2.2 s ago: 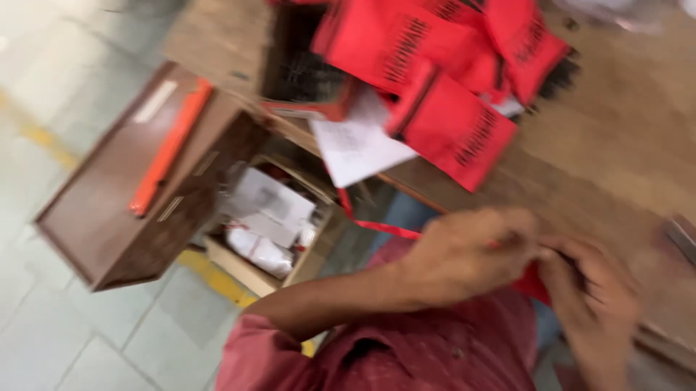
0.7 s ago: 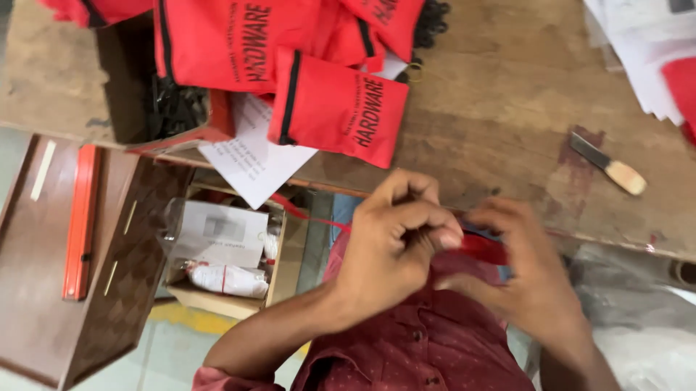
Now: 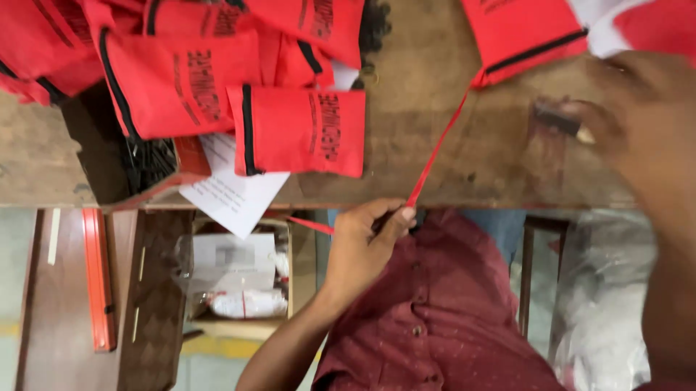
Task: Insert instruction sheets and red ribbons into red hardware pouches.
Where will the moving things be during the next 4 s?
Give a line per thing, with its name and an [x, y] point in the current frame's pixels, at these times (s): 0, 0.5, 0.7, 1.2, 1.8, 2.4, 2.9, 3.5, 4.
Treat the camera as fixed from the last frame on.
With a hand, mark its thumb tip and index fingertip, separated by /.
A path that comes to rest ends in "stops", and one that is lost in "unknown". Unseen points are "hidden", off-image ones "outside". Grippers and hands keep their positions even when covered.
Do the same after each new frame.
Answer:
red hardware pouch: [524, 33] [524, 33] [524, 33] [524, 33] [524, 33] [524, 33] [524, 33] [635, 1] [641, 87]
wooden-handled knife: [571, 125] [568, 166] [461, 223] [463, 244] [494, 246] [504, 219] [543, 161] [546, 144] [546, 144]
long red ribbon: [413, 201] [416, 219] [427, 234] [435, 241] [477, 228] [479, 214] [379, 305] [373, 309] [395, 291]
left hand: [409, 213]/[411, 211] [409, 229]/[417, 228] [420, 245]/[425, 240] [431, 253]/[420, 198] [459, 239]/[488, 227] [479, 218]/[464, 210] [381, 309]/[374, 221] [366, 311]/[358, 235] [383, 293]/[386, 226]
right hand: [568, 111]/[585, 77] [572, 192]/[578, 184] [475, 234]/[481, 214] [470, 250]/[469, 236] [502, 250]/[500, 241] [517, 225]/[518, 217] [560, 164]/[572, 148] outside outside

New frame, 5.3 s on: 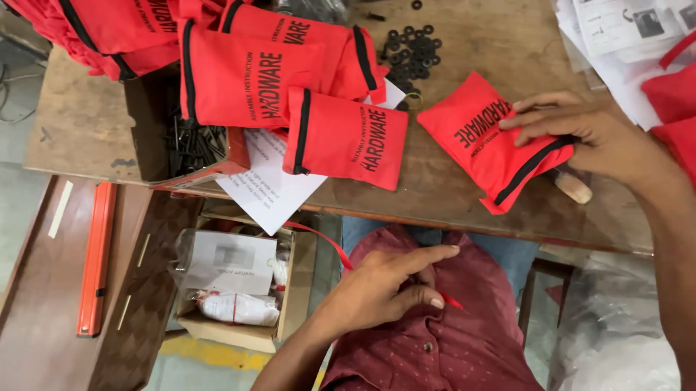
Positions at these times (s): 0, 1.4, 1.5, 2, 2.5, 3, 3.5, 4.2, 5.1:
red hardware pouch: [495, 139] [465, 129] [465, 129] [474, 120] [471, 126] stops
long red ribbon: [440, 296] [480, 234] [489, 242] [467, 254] [462, 246] [486, 213] [478, 213] [472, 215] [462, 224]
left hand: [443, 303]/[456, 248] [484, 240]/[458, 186] [479, 231]/[455, 181] [480, 188]/[446, 143] [478, 186]/[440, 162] [476, 188]/[441, 152] [476, 191]/[443, 154] [464, 195]/[449, 163] [471, 205]/[471, 183]
right hand: [546, 160]/[519, 136] [501, 241]/[495, 233] [521, 235]/[511, 231] [527, 241]/[516, 239] [502, 235]/[497, 220] [504, 220]/[516, 213] [485, 216]/[495, 211] [483, 222]/[486, 211] [479, 216]/[502, 201]

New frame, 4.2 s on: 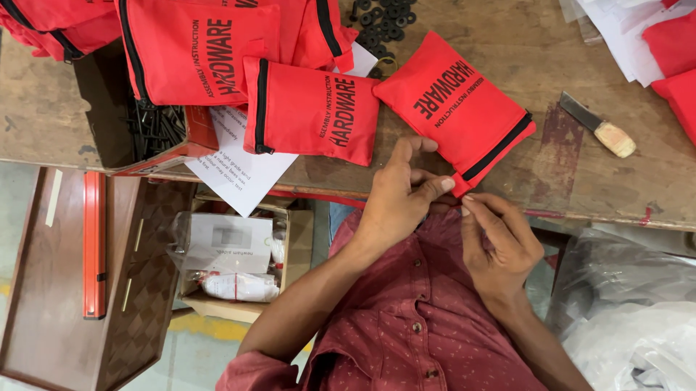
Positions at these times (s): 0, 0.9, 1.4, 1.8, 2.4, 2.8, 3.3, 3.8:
red hardware pouch: [454, 109] [452, 111] [452, 113] [443, 115] [445, 111] [421, 126] [418, 129] [423, 125]
long red ribbon: [457, 201] [446, 211] [437, 213] [340, 207] [433, 221] [434, 213] [424, 214] [420, 210]
left hand: [449, 180]/[433, 147] [456, 191]/[456, 168] [433, 178]/[437, 177] [426, 200]/[435, 190] [434, 210]/[445, 207] [431, 224]/[440, 210] [423, 224]/[430, 217] [416, 217]/[422, 217]
right hand: [468, 208]/[471, 197] [464, 202]/[487, 186] [455, 203]/[480, 178] [448, 208]/[444, 184] [459, 189]/[462, 173] [455, 184]/[454, 170] [447, 180]/[444, 167] [437, 171]/[433, 160]

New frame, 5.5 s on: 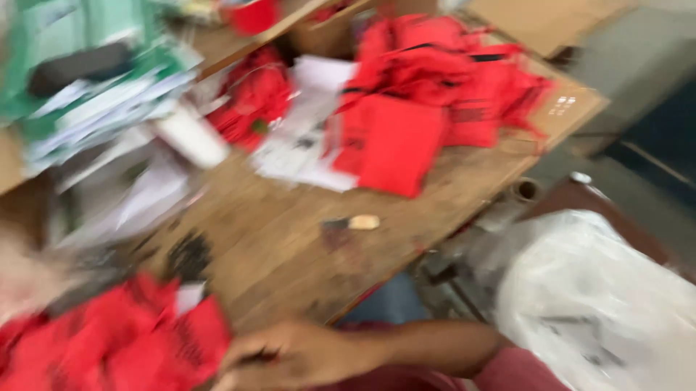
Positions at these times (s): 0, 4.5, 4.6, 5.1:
left hand: [252, 379]/[249, 360] outside outside outside

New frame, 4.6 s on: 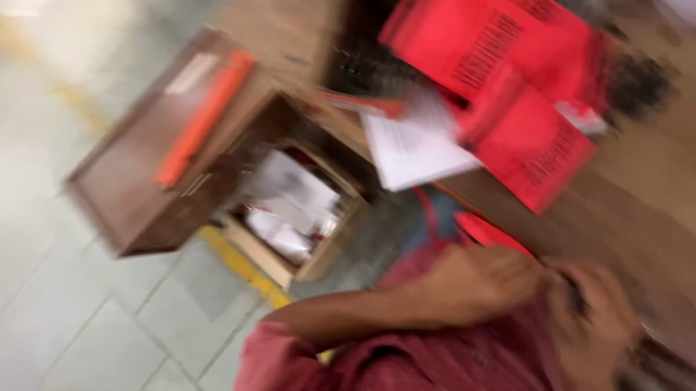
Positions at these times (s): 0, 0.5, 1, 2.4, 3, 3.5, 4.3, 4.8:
red hardware pouch: [492, 235] [602, 270] [562, 244] outside stops
wooden-handled knife: hidden outside outside outside [625, 327] [632, 347] [653, 335] [652, 323]
long red ribbon: [428, 215] [478, 222] [579, 294] [635, 276] [620, 312] [648, 329] [658, 313] [646, 304]
left hand: [534, 289]/[538, 279] [570, 275]/[577, 284] [566, 268]/[563, 274] [621, 279]/[619, 273] [605, 316]/[603, 309] [628, 329]/[663, 280] [650, 334]/[677, 315] [640, 305]/[643, 302]
right hand: [563, 283]/[561, 276] [582, 299]/[601, 288] [598, 314]/[600, 310] outside [632, 348]/[650, 321] [636, 361]/[657, 352] [653, 343]/[671, 333] [659, 334]/[676, 327]

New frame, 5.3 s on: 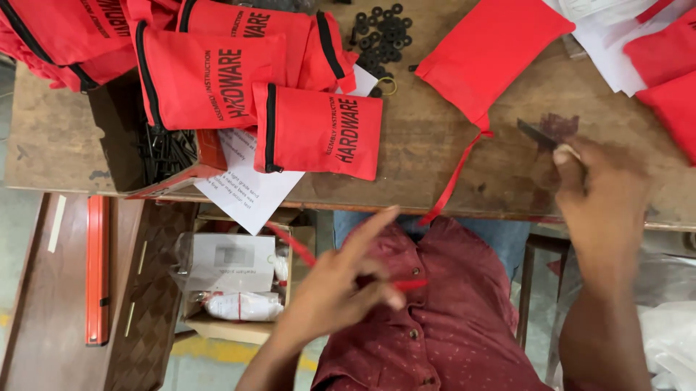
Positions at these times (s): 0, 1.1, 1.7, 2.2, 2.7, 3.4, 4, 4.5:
red hardware pouch: [318, 131] [318, 131] [294, 157] [435, 144] [415, 142] [428, 142] [417, 154] [412, 146]
wooden-handled knife: [552, 144] [525, 153] stops
long red ribbon: [397, 286] [363, 277] [363, 302] [390, 281] [411, 277] [454, 247] [451, 244] [441, 216]
left hand: [393, 291]/[389, 207] [362, 289]/[347, 211] [365, 310]/[364, 256] [390, 295]/[395, 245] [413, 289]/[420, 244] [446, 231]/[427, 186] [425, 212]/[393, 194] [415, 221]/[404, 201]
right hand: [572, 155]/[582, 139] [640, 162]/[639, 142] [312, 196]/[291, 145] [524, 152]/[496, 133] [400, 167]/[383, 125] [499, 244]/[487, 247] [491, 232]/[482, 233] [452, 207]/[450, 211]

